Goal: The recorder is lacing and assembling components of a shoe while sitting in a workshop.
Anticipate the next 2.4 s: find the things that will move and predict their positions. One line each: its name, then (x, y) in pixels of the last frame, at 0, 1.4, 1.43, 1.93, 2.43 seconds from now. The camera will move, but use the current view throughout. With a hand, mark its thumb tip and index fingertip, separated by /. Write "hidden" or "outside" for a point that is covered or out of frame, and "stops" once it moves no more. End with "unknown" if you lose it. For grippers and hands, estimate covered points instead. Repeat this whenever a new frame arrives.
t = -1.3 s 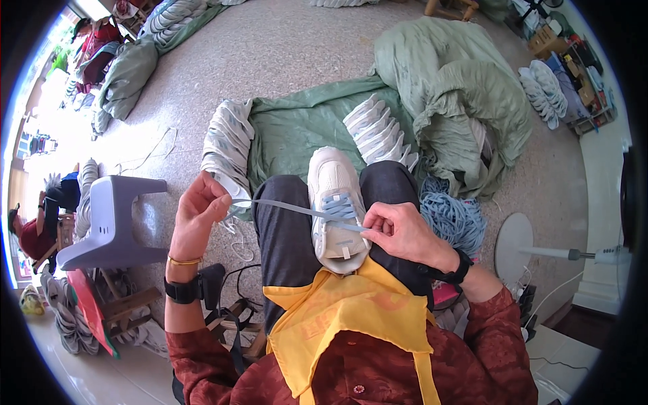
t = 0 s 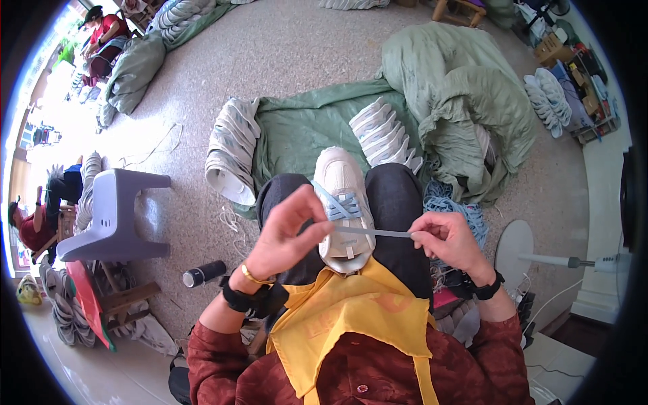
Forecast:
light blue shoelace: (342, 215) (328, 214) stops
left hand: (330, 228)/(321, 221) (346, 249)/(352, 239) (346, 249)/(351, 240) (347, 260)/(347, 254) (314, 239)/(308, 236)
right hand: (414, 235)/(411, 235) (358, 252)/(365, 240) (357, 253)/(364, 241) (356, 263)/(363, 250) (361, 255)/(363, 246)

